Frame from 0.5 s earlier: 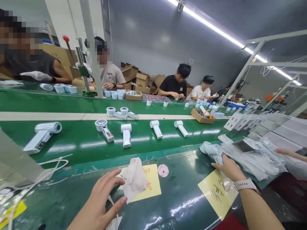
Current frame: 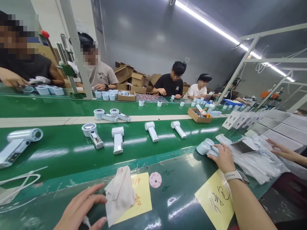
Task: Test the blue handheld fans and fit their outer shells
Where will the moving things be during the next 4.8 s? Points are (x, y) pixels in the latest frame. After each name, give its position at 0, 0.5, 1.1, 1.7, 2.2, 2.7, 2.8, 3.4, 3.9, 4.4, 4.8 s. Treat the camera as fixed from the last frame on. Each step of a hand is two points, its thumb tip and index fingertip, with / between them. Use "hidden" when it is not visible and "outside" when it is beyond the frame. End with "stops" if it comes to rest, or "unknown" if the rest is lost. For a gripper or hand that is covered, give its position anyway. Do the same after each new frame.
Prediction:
pair of light blue handheld fans: (208, 149) (199, 166) stops
light blue handheld fan: (178, 129) (180, 131) (135, 149) (89, 195) (75, 214) (60, 226) (70, 213) (89, 202) (45, 199) (47, 207) (44, 210)
light blue handheld fan: (152, 131) (152, 131) (110, 154) (39, 222) outside outside outside (83, 193) (35, 207) outside outside
light blue handheld fan: (118, 139) (118, 139) (110, 144) (99, 153) outside stops
right hand: (212, 156)/(214, 148) (172, 134)/(174, 132) (119, 176)/(126, 163) (118, 155)/(120, 151) unknown

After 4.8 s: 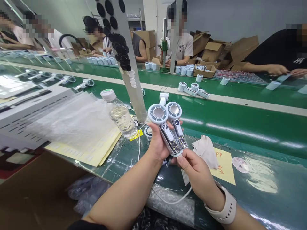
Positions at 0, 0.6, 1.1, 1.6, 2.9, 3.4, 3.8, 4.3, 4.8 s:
light blue handheld fan: (164, 129) (162, 129) (161, 135) (178, 142) (192, 146) (190, 143) (182, 148) (179, 150) (174, 159)
light blue handheld fan: (177, 125) (175, 125) (185, 130) (205, 137) hidden hidden (207, 163) stops
white charging cable: (181, 199) (182, 193) (186, 198) (196, 199) (201, 219) stops
left hand: (149, 121)/(171, 131) (145, 122)/(170, 131) (146, 123)/(170, 137) (164, 125)/(181, 140) (100, 150)/(102, 153) (102, 146)/(101, 151) (154, 147)/(152, 150) (179, 146)/(179, 151) (158, 137)/(159, 130)
right hand: (177, 155)/(176, 165) (182, 151)/(183, 165) (190, 151)/(187, 168) (188, 149)/(195, 135) (181, 165)/(184, 159) (182, 166)/(184, 155) (177, 172)/(179, 159) (176, 172)/(175, 158) (177, 178)/(174, 159)

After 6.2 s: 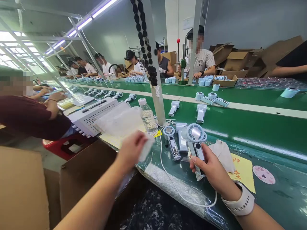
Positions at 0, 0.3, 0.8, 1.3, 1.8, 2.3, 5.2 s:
light blue handheld fan: (197, 143) (184, 151) (172, 164) (176, 171) (181, 162) (178, 158) hidden
clear bubble wrap bag: (145, 148) (155, 150) (146, 152) (146, 148) (165, 131) (165, 132) hidden
left hand: (146, 140)/(144, 143) (169, 165)/(172, 167) (161, 146)/(159, 144) (168, 166)/(182, 160) (176, 164)/(183, 156) (154, 153)/(158, 146) (204, 143)/(202, 127)
right hand: (190, 155)/(191, 151) (187, 160)/(184, 148) (177, 173)/(173, 167) (175, 175)/(171, 168) (179, 161)/(174, 163) (178, 166)/(174, 162) unknown

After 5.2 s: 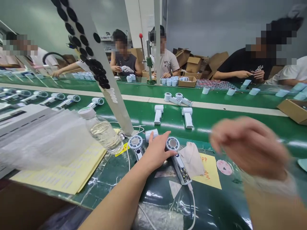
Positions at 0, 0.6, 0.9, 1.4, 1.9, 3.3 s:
light blue handheld fan: (178, 160) (168, 142) (160, 146) (163, 142) (155, 139) (148, 147)
light blue handheld fan: (188, 118) (187, 123) (187, 127) (168, 149) (162, 139) (161, 139)
white charging cable: (194, 214) (187, 208) (159, 227) (174, 222) (175, 210) (176, 211)
left hand: (177, 153)/(174, 134) (171, 139)/(160, 124) (150, 125)/(166, 133) (153, 127)/(167, 135) (141, 127)/(162, 134) (129, 143)/(159, 146)

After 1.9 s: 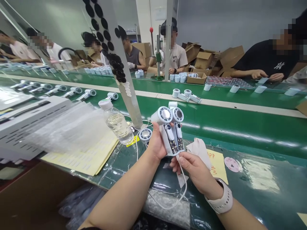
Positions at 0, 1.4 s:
light blue handheld fan: (166, 130) (163, 136)
left hand: (153, 119)/(172, 127) (146, 131)/(171, 137)
right hand: (176, 155)/(171, 164) (181, 153)/(181, 169)

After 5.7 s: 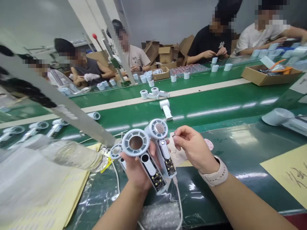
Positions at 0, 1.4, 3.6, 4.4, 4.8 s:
light blue handheld fan: (145, 160) (139, 154) hidden hidden hidden
light blue handheld fan: (163, 147) (151, 141) hidden (117, 148) (116, 149)
light blue handheld fan: (166, 109) (166, 109) (179, 106) (137, 133) (139, 135)
white charging cable: (181, 211) (190, 180) (125, 174) (180, 179) (176, 187)
left hand: (120, 151)/(151, 154) (122, 143)/(144, 146) unknown
right hand: (170, 136)/(176, 136) (155, 149)/(157, 146) (180, 114)/(182, 113) (165, 150)/(166, 153) (146, 163)/(156, 166)

